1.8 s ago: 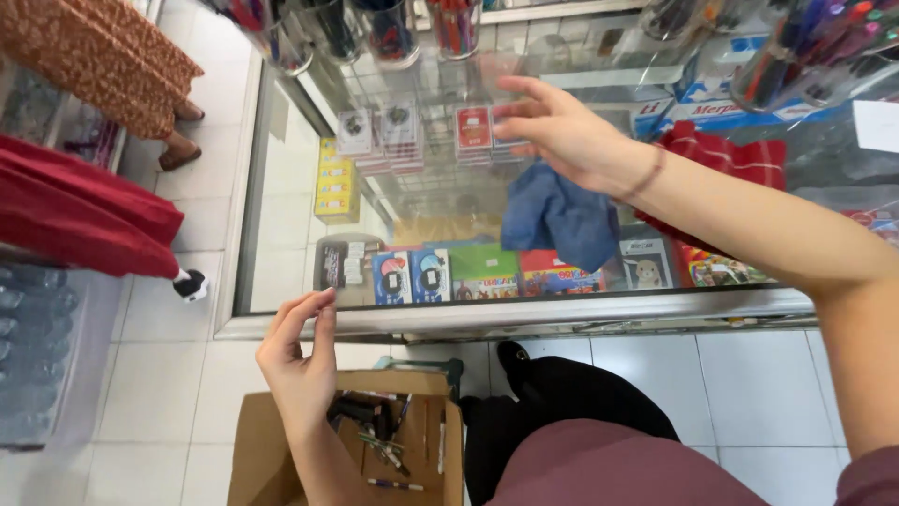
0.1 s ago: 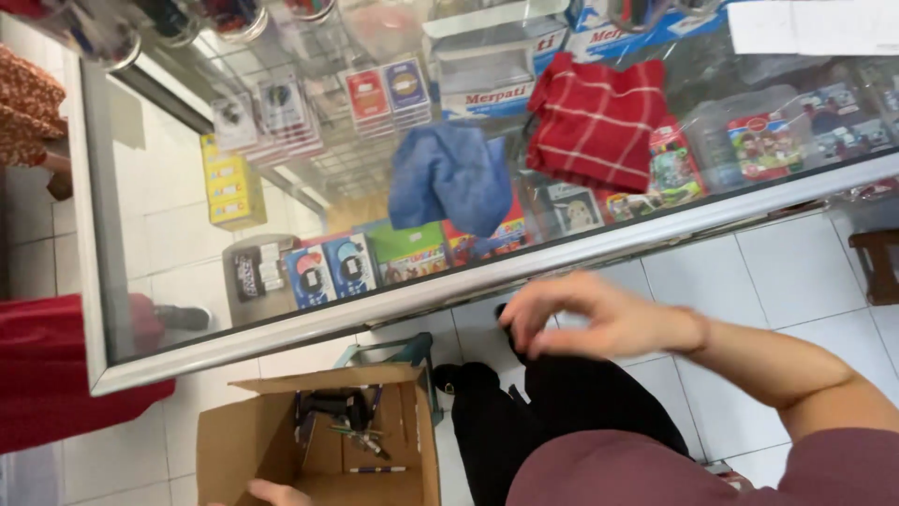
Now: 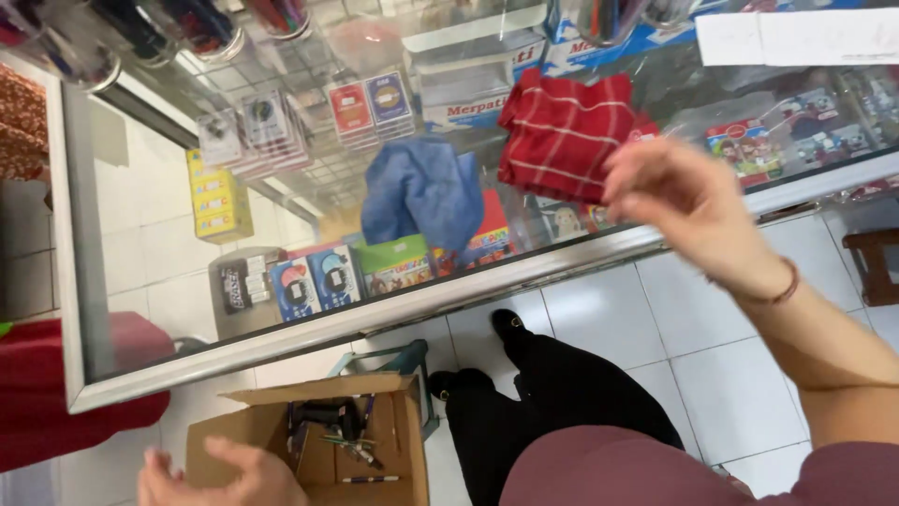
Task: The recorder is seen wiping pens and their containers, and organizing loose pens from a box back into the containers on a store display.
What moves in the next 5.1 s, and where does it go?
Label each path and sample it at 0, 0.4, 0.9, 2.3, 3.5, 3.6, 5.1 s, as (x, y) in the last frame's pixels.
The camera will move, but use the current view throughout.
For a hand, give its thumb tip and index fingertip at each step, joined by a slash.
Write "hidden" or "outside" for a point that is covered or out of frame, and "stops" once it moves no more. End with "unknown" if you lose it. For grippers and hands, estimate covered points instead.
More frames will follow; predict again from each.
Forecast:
blue cloth: (421, 197) (421, 197) (421, 197) (459, 211) (426, 207) (405, 202) (524, 241)
clear cup of multicolored pens: (607, 20) (607, 20) outside (399, 12) outside stops
left hand: (212, 421)/(162, 423) (545, 87)/(533, 27) (626, 23)/outside (487, 279)/(483, 208) (407, 269)/(432, 226) (391, 266)/(415, 223) (475, 281)/(529, 257)
right hand: (618, 209)/(606, 177) (656, 43)/(659, 6) (639, 58)/(634, 18) (395, 56)/outside (438, 86)/(425, 29) (460, 113)/(443, 51) (736, 104)/(776, 70)

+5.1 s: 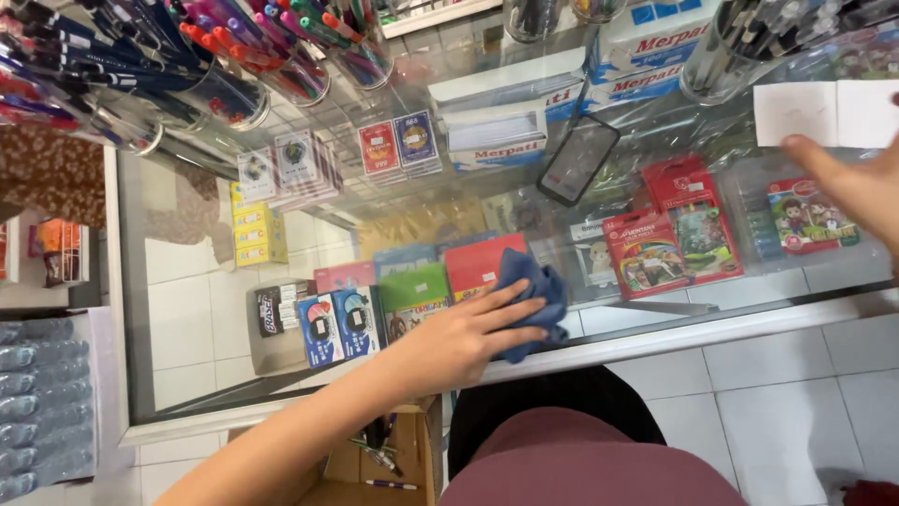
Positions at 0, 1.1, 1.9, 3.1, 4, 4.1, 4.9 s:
blue cloth: (534, 302) (512, 118) (605, 126) (665, 282) stops
red checked cloth: (605, 243) (605, 243) (605, 243) outside outside stops
clear cup full of black pens: (531, 18) (531, 18) (531, 18) (531, 18) (567, 133) (573, 132) outside
clear cup of black and silver pens: (726, 63) (834, 36) (868, 48) outside stops
clear cup of pens with orange and green caps: (597, 8) (597, 8) (597, 8) (597, 8) (597, 8) (597, 8) outside
left hand: (482, 337)/(538, 320) (515, 169)/(545, 125) (581, 173)/(634, 132) (579, 192)/(567, 82) (566, 171)/(544, 89) (576, 179)/(549, 90) (584, 12)/outside
right hand: (805, 146)/(862, 108) (862, 19)/(885, 17) (858, 32)/(885, 5) outside (560, 184)/(561, 78) (558, 186)/(568, 79) outside

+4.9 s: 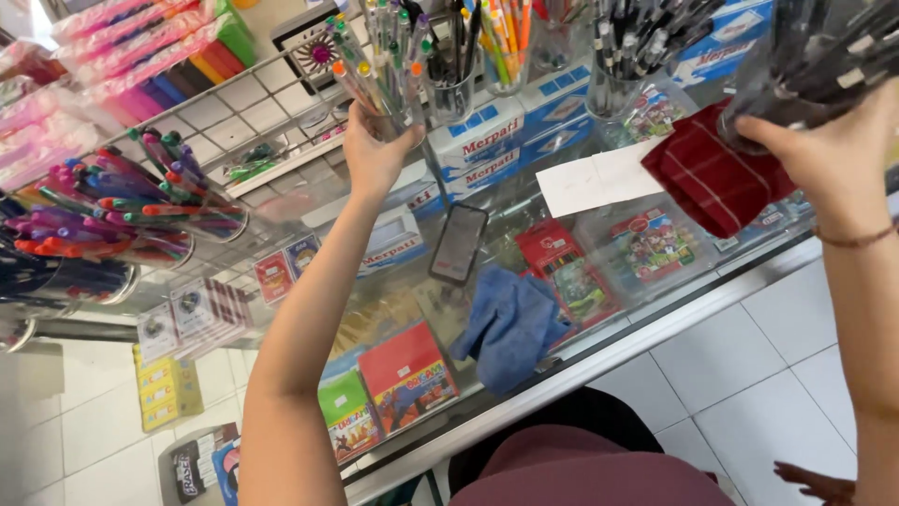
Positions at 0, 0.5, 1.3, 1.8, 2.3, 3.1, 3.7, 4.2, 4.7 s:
blue cloth: (511, 326) (511, 326) (511, 326) (511, 326) (511, 326) (511, 326) (561, 323) (508, 348) (457, 381)
clear cup full of black pens: (780, 105) (748, 61) (764, 42) (770, 43) (782, 42) (762, 58) (763, 80) hidden hidden
clear cup of pens with orange and green caps: (389, 112) (420, 170) (562, 99) (574, 111) stops
clear cup with a few black pens: (451, 91) (451, 91) (451, 91) (451, 91) (444, 80) (676, 215) (691, 206) stops
left hand: (420, 129)/(381, 99) (442, 193)/(409, 161) (592, 125)/(559, 80) (502, 156)/(461, 125) (486, 98)/(444, 68) (739, 248)/(701, 188) (568, 363)/(561, 313) (482, 347)/(486, 302) (390, 397)/(350, 344)
right hand: (735, 122)/(791, 68) (703, 88)/(758, 33) (698, 83)/(750, 22) (702, 84)/(754, 24) (702, 85)/(757, 25) (708, 91)/(750, 40) unknown

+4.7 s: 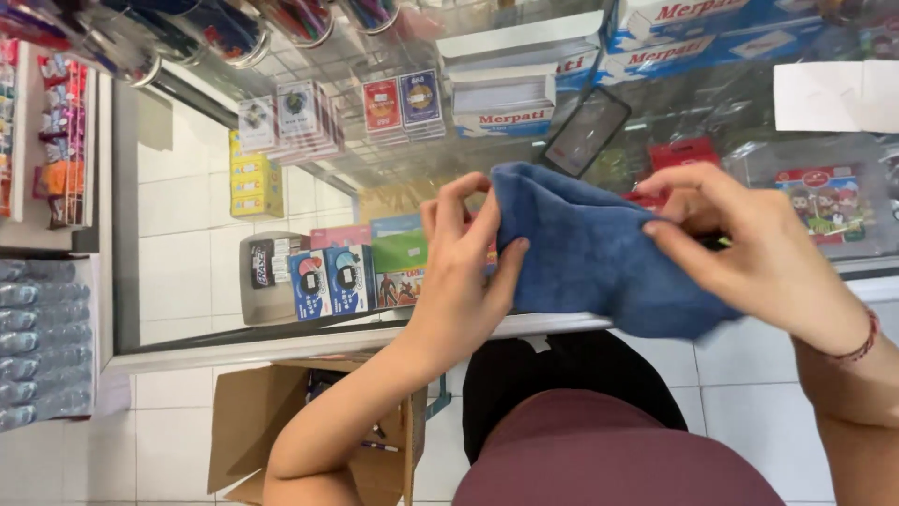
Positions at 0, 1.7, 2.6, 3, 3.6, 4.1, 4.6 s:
blue cloth: (597, 256) outside (640, 1) outside (633, 216) (648, 230) (406, 258)
left hand: (522, 247)/(501, 175) outside (582, 56)/(609, 21) outside (564, 268)/(628, 240) (595, 288)/(620, 264) (374, 313)/(396, 284)

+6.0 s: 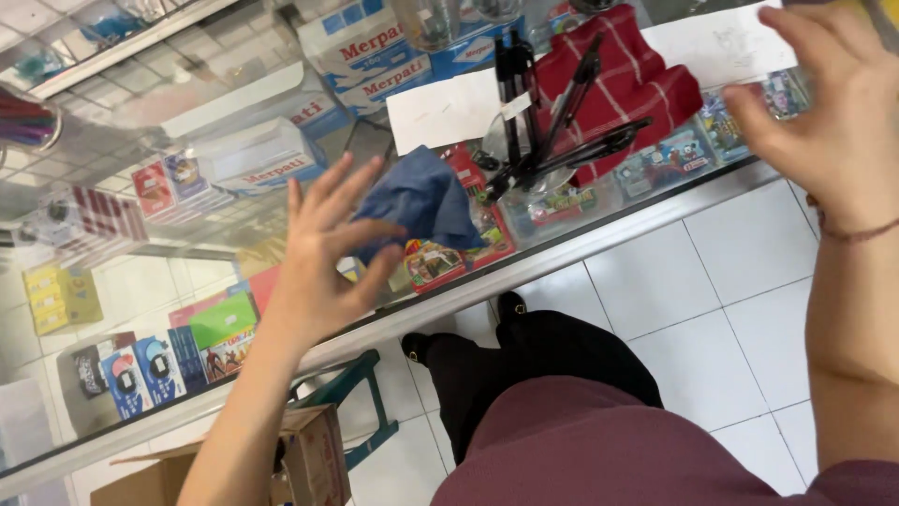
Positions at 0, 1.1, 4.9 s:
red checked cloth: (615, 91) outside hidden
long white paper strip with scribbles: (723, 49) (723, 49) (70, 440)
white paper strip with faint marks: (435, 115) (449, 107) (184, 212)
left hand: (396, 255)/(403, 235) (454, 149)/(459, 69) (65, 427)/(71, 400)
right hand: (773, 84)/(786, 35) (788, 39)/outside (291, 173)/(230, 157)

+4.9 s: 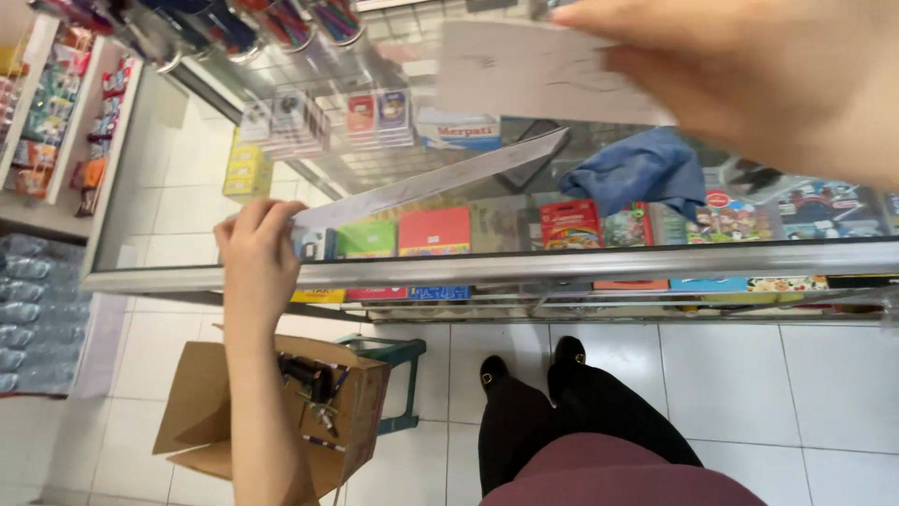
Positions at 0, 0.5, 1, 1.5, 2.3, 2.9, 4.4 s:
long white paper strip with scribbles: (428, 183) (374, 192) (383, 184) (386, 195) (370, 204) (227, 197) (210, 228)
white paper strip with faint marks: (541, 73) (514, 117) hidden hidden hidden hidden hidden
left hand: (288, 229)/(302, 211) (281, 215)/(277, 188) (274, 222)/(274, 205) (279, 236)/(226, 198) (256, 256)/(198, 241) (320, 369)/(308, 356) (333, 374)/(332, 363)
right hand: (634, 71)/(597, 44) (351, 170)/(340, 167) (492, 158)/(486, 95) (532, 178)/(537, 152) (535, 175)/(538, 155) (342, 186)/(338, 165) (339, 222)/(348, 165)

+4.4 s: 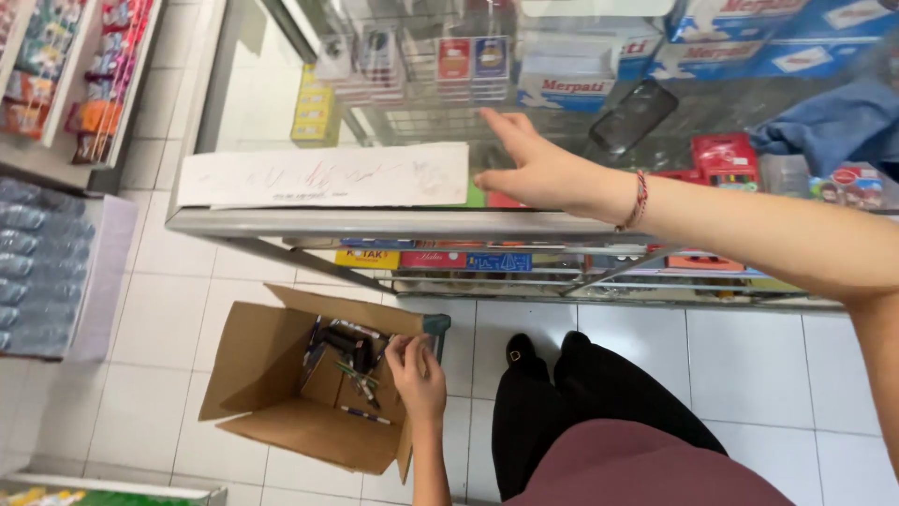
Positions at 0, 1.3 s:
blue cloth: (836, 124) (839, 25)
left hand: (427, 349)/(427, 338) (750, 72)/(786, 35)
right hand: (486, 181)/(492, 117) outside

